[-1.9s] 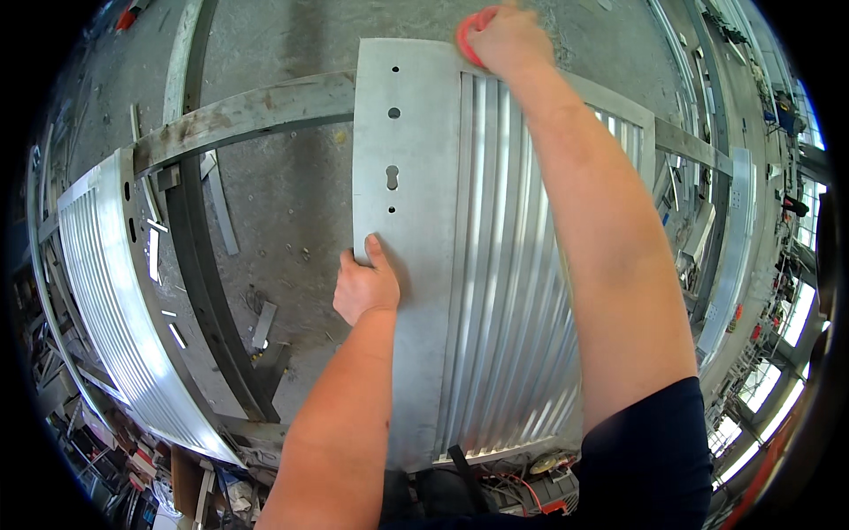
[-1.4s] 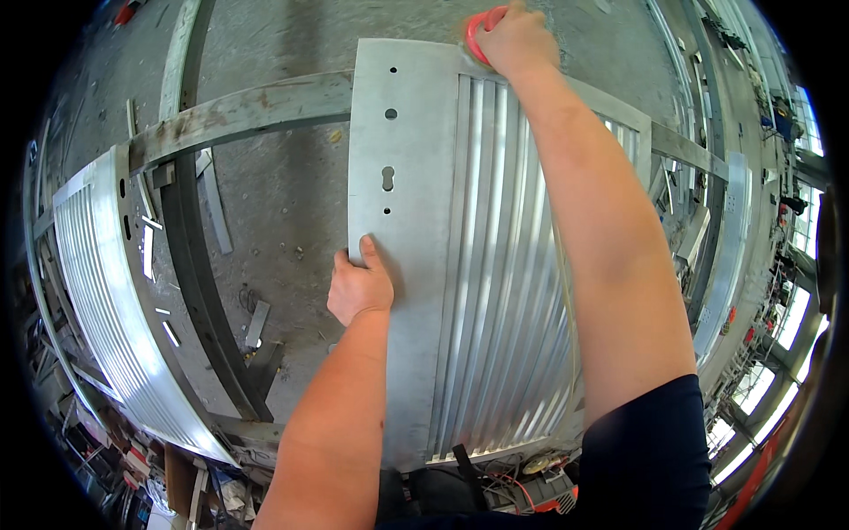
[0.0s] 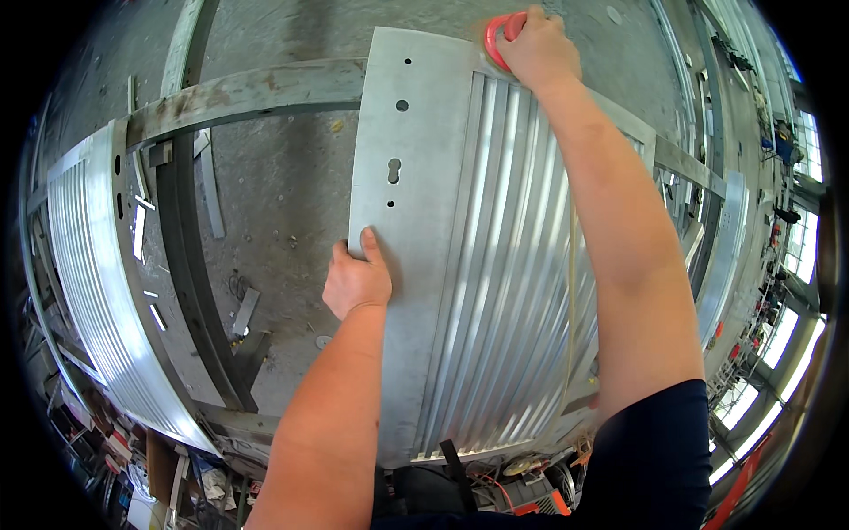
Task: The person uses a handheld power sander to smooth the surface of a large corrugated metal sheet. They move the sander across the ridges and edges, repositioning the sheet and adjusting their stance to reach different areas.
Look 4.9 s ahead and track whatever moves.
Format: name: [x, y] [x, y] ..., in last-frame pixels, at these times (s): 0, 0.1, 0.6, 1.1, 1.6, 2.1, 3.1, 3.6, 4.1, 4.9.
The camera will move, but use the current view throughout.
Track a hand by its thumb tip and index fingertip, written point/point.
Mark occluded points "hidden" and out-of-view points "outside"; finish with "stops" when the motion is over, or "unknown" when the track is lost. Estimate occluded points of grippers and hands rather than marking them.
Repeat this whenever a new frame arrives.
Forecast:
red pneumatic orbital sander: [507, 40] [474, 52] [508, 42] [493, 43] [474, 41] [460, 50] [622, 109] [639, 156] [644, 143] [655, 128]
left hand: [370, 230]/[344, 247] [367, 230]/[342, 247] [368, 228]/[342, 246] [368, 228]/[341, 246] [368, 229]/[340, 247] [363, 228]/[335, 246] [356, 225]/[326, 243] [333, 226]/[300, 243] stops
right hand: [500, 26]/[528, 25] [481, 45]/[512, 26] [500, 25]/[529, 22] [491, 27]/[524, 17] [480, 28]/[509, 18] [460, 43]/[485, 27] [625, 96]/[641, 98] [642, 151]/[657, 145] [645, 139]/[660, 135] [656, 120]/[669, 121]

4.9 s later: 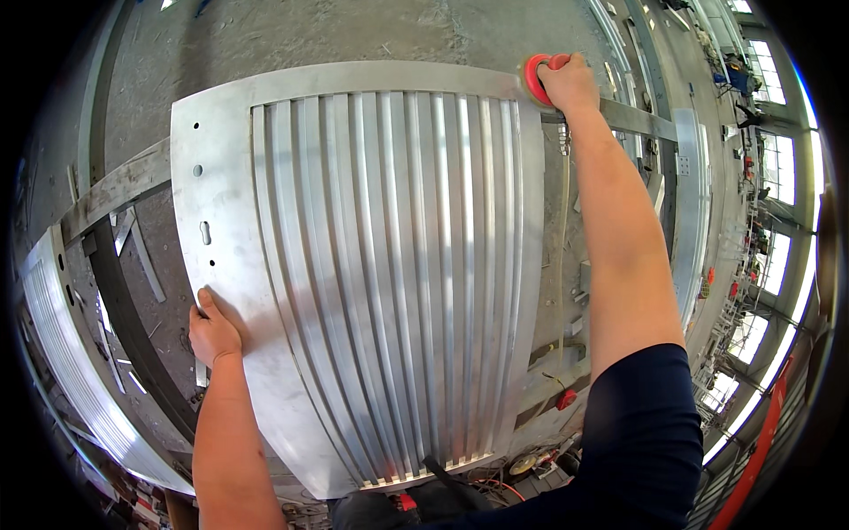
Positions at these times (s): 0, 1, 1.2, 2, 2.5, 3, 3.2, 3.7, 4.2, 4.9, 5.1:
red pneumatic orbital sander: [543, 78] [526, 115] [538, 99] [534, 106] [536, 111] [544, 72] [532, 75] [541, 68] [521, 92] [535, 96] [529, 102]
right hand: [538, 68]/[562, 64] [527, 106]/[550, 94] [538, 93]/[561, 87] [534, 99]/[559, 94] [535, 101]/[560, 95] [543, 61]/[568, 59] [533, 66]/[556, 59] [536, 58]/[561, 53] [525, 85]/[547, 74] [535, 92]/[557, 84] [531, 95]/[553, 86]

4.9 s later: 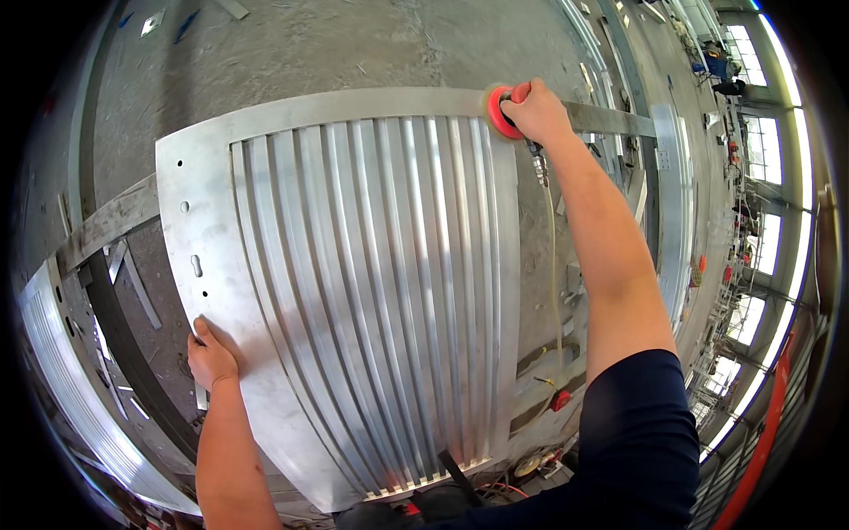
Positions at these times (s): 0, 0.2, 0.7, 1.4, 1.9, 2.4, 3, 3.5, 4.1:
red pneumatic orbital sander: [507, 110] [501, 117] [506, 112] [504, 107] [479, 89] [488, 98] [383, 82] [496, 118] [499, 89]
right hand: [506, 107]/[529, 97] [503, 110]/[525, 99] [507, 109]/[527, 97] [499, 105]/[522, 93] [475, 80]/[500, 73] [477, 87]/[500, 77] [380, 74]/[403, 56] [496, 109]/[521, 96] [499, 79]/[519, 74]

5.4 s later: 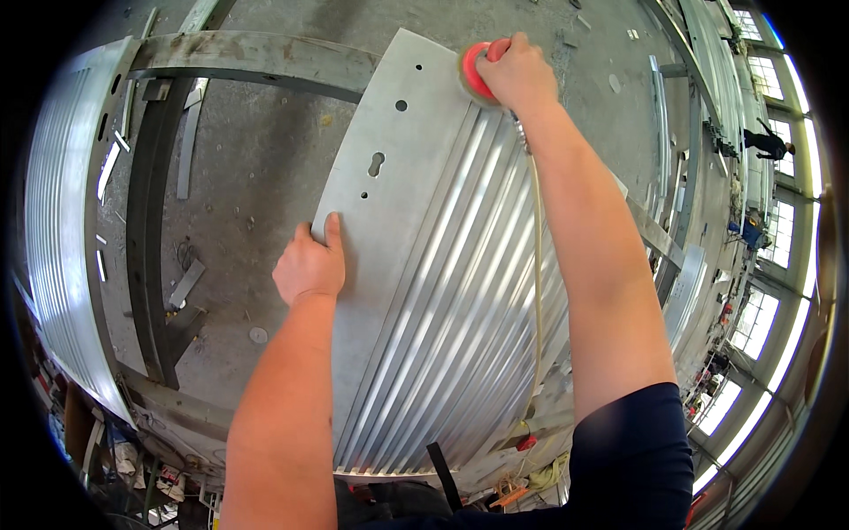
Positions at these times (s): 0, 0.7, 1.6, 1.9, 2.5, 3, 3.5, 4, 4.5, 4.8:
red pneumatic orbital sander: [487, 70] [387, 157] [312, 437] [220, 452] [118, 404] [110, 396] [112, 396] [124, 409] [108, 397] [114, 403]
left hand: [334, 216]/[307, 232] [316, 200]/[309, 214] [222, 483]/[215, 479] [188, 476]/[188, 474] [146, 451]/[151, 452] [140, 456]/[144, 456] [66, 349]/[56, 332] [71, 334]/[57, 312] [69, 331]/[56, 310] unknown
right hand: [486, 61]/[513, 50] [382, 146]/[403, 134] [315, 446]/[320, 430] [228, 461]/[217, 445] [125, 413]/[112, 395] [113, 403]/[106, 385] [114, 402]/[114, 396] [124, 413]/[129, 412] [109, 403]/[113, 402] [113, 406]/[119, 407]

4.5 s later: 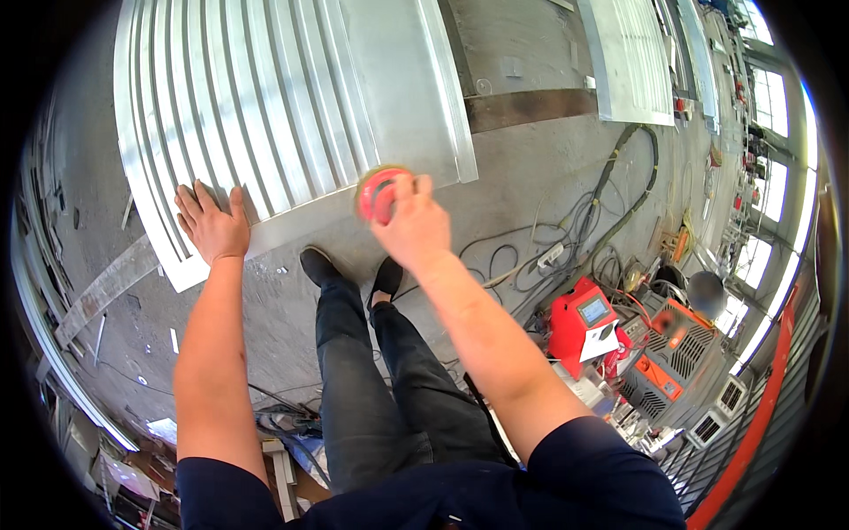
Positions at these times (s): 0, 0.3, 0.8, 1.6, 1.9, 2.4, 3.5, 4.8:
red pneumatic orbital sander: [385, 196] [405, 191] [404, 135] [374, 194] [406, 175] [407, 168] [416, 162] [416, 159]
right hand: [384, 216]/[406, 183] [397, 212]/[422, 182] [398, 152]/[421, 121] [379, 212]/[386, 180] [406, 188]/[422, 154] [411, 178]/[426, 144] [416, 176]/[431, 142] [413, 178]/[423, 143]

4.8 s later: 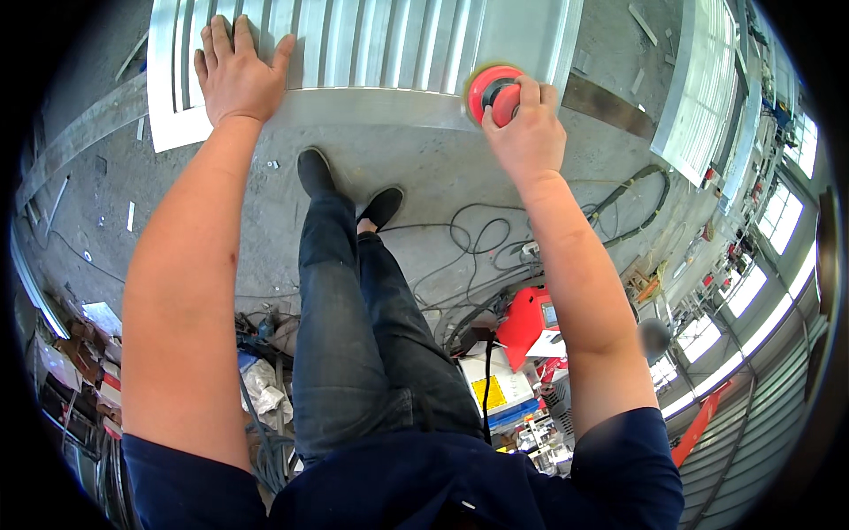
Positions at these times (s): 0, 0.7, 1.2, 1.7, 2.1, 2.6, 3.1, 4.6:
red pneumatic orbital sander: [497, 97] [475, 102] [503, 111] [482, 121] [500, 122] [492, 119] [481, 99] hidden
right hand: [485, 114]/[513, 85] [477, 116]/[504, 85] [492, 127]/[518, 99] [480, 140]/[503, 108] [489, 142]/[513, 110] [486, 136]/[513, 106] [454, 119]/[494, 98] unknown

